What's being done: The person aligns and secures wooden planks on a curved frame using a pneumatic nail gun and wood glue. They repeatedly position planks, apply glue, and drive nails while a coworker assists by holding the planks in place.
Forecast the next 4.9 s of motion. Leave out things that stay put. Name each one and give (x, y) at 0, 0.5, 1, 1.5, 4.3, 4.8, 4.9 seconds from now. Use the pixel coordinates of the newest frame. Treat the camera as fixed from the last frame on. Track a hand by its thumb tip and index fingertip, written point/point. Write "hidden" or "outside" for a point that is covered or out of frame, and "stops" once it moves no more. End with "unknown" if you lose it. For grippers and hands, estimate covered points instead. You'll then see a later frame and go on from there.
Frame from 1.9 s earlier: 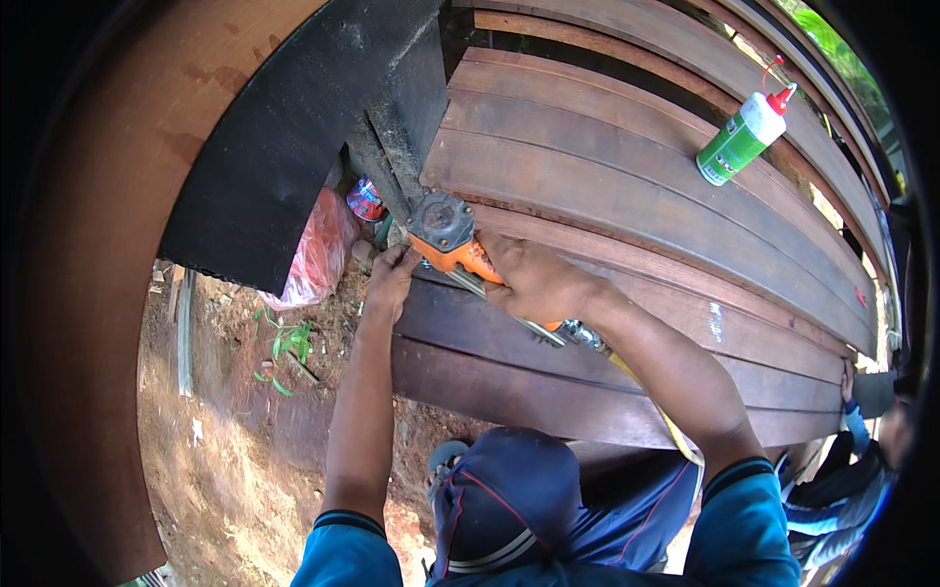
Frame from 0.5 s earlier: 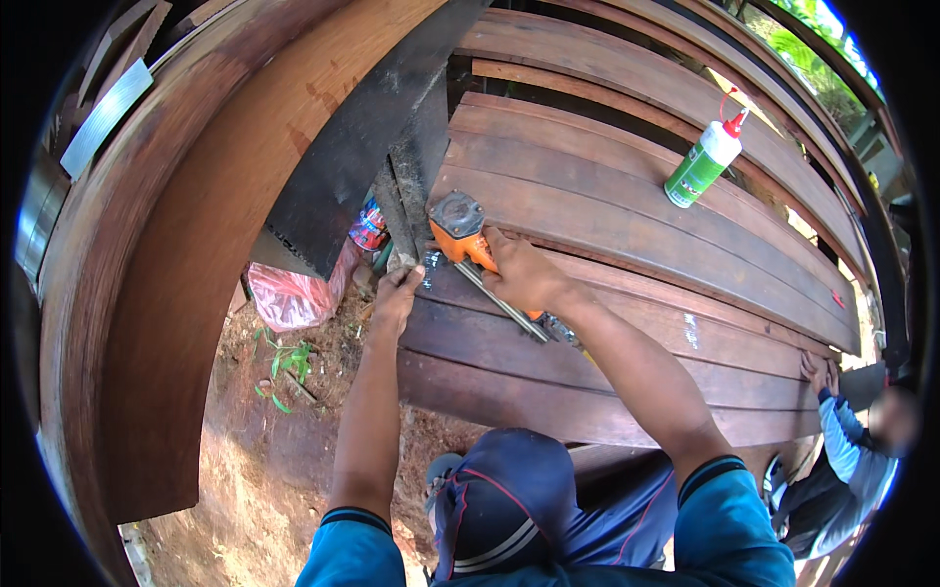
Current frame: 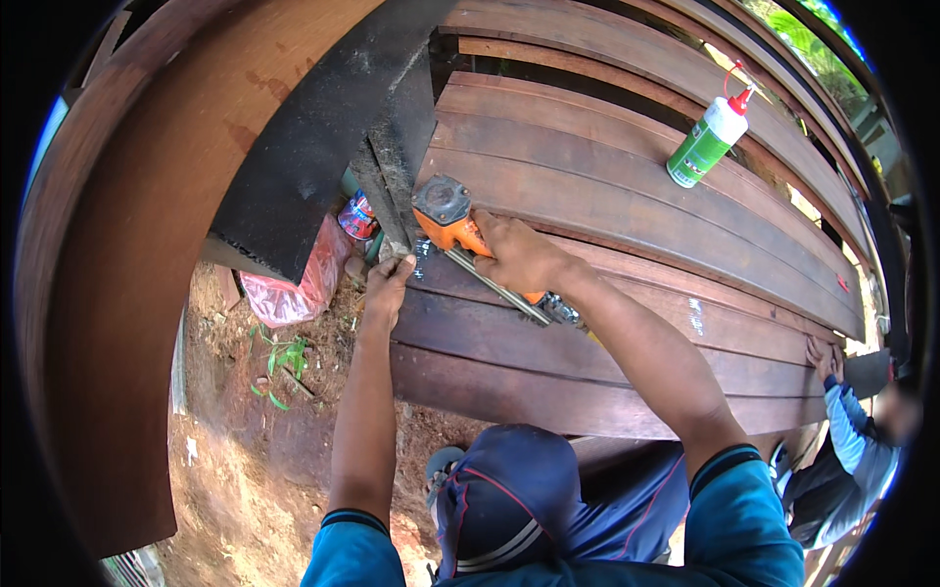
orange pneumatic nail gun: (467, 239) (465, 239) (628, 327) (799, 432) (746, 528) (753, 559) (758, 543)
left hand: (412, 256)/(414, 263) (412, 255)/(413, 262) (389, 313)/(387, 303) (381, 326)/(380, 317) (662, 332)/(651, 299) (682, 323)/(670, 301) (688, 322)/(672, 300)
right hand: (482, 260)/(476, 218) (479, 260)/(477, 223) (638, 383)/(647, 332) (817, 464)/(824, 453) (740, 543)/(752, 525) (743, 576)/(753, 563) (749, 558)/(759, 545)

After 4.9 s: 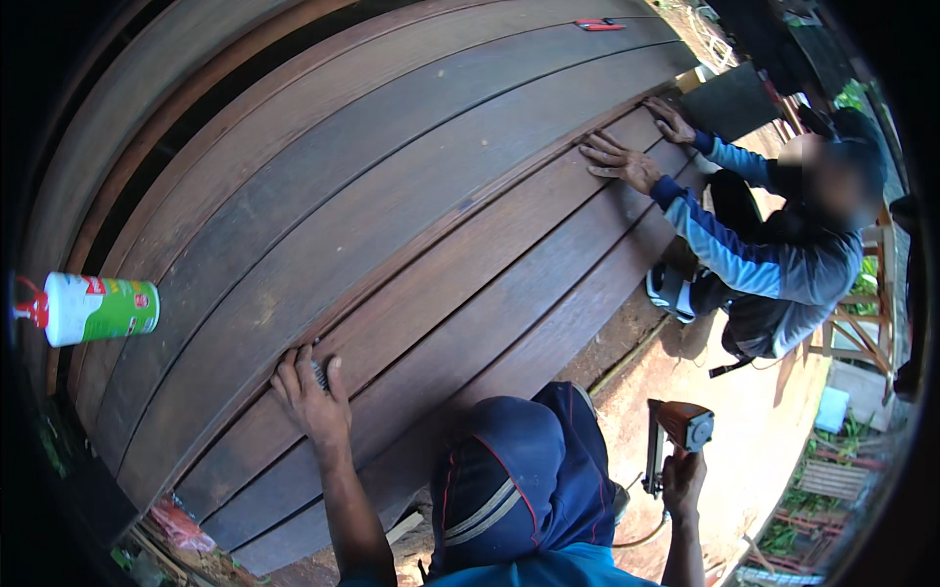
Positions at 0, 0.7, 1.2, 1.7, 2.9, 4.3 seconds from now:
orange pneumatic nail gun: (677, 437) (635, 414) (650, 413) (658, 401) (642, 369) (583, 376)
left hand: (338, 358)/(306, 347) (330, 358)/(302, 354) (323, 362)/(304, 353) (323, 359)/(306, 349) (326, 360)/(316, 343) (314, 367)/(303, 352)
right hand: (673, 462)/(680, 441) (630, 442)/(643, 417) (642, 445)/(650, 422) (647, 438)/(650, 416) (641, 411)/(643, 404) (585, 422)/(586, 389)

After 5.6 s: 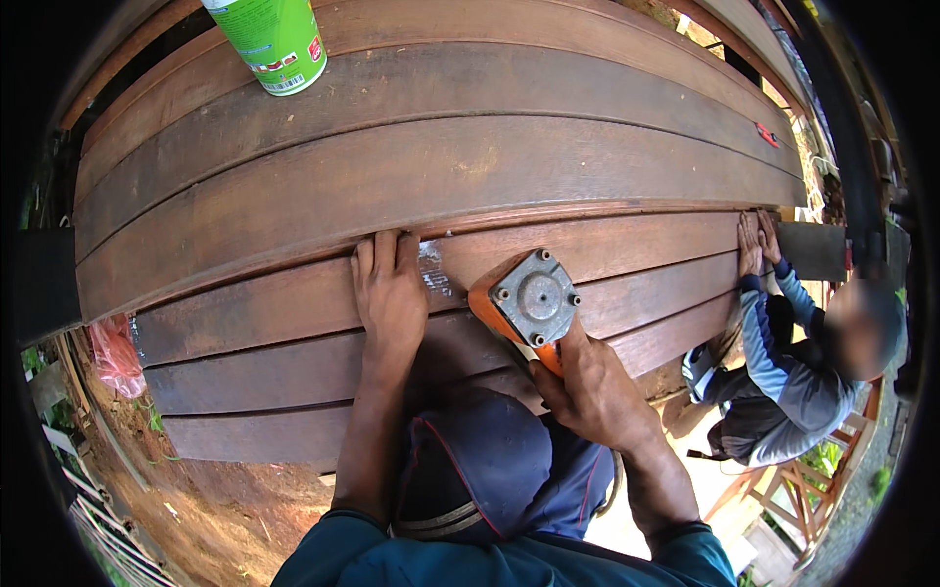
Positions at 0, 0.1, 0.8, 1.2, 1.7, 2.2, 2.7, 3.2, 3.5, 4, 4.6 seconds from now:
orange pneumatic nail gun: (526, 316) (527, 319) (479, 302) (535, 271) (508, 267) (465, 259) (670, 319) (740, 271) (738, 266) (732, 267) (728, 270)
left hand: (408, 265)/(411, 231) (408, 265)/(412, 231) (411, 260)/(400, 234) (397, 266)/(400, 238) (403, 269)/(405, 239) (392, 260)/(388, 236) (390, 257)/(374, 236) (653, 255)/(637, 203) (649, 257)/(629, 207) (654, 256)/(640, 207) (654, 255)/(641, 206)
right hand: (538, 373)/(556, 297) (538, 372)/(555, 317) (507, 362)/(524, 315) (541, 335)/(559, 291) (518, 328)/(537, 275) (500, 315)/(507, 275) (660, 365)/(676, 348) (738, 295)/(744, 281) (737, 288)/(743, 277) (730, 291)/(740, 270) (725, 291)/(735, 271)

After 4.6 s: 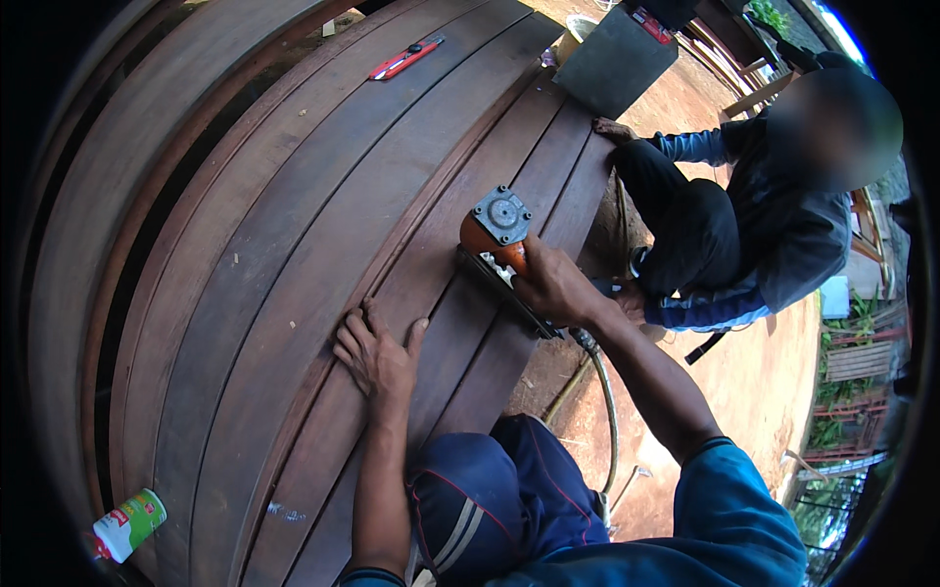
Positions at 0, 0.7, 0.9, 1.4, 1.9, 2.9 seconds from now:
orange pneumatic nail gun: (504, 251) (518, 220) (486, 207) (486, 217) (464, 214) (588, 102)
left hand: (421, 321)/(366, 301) (420, 322)/(365, 304) (422, 320)/(365, 302) (421, 322)/(365, 300) (415, 323)/(357, 299) (411, 364)/(339, 343)
right hand: (519, 278)/(513, 240) (530, 246)/(528, 217) (503, 234)/(500, 201) (502, 241)/(501, 213) (482, 253)/(481, 220) (589, 110)/(597, 103)

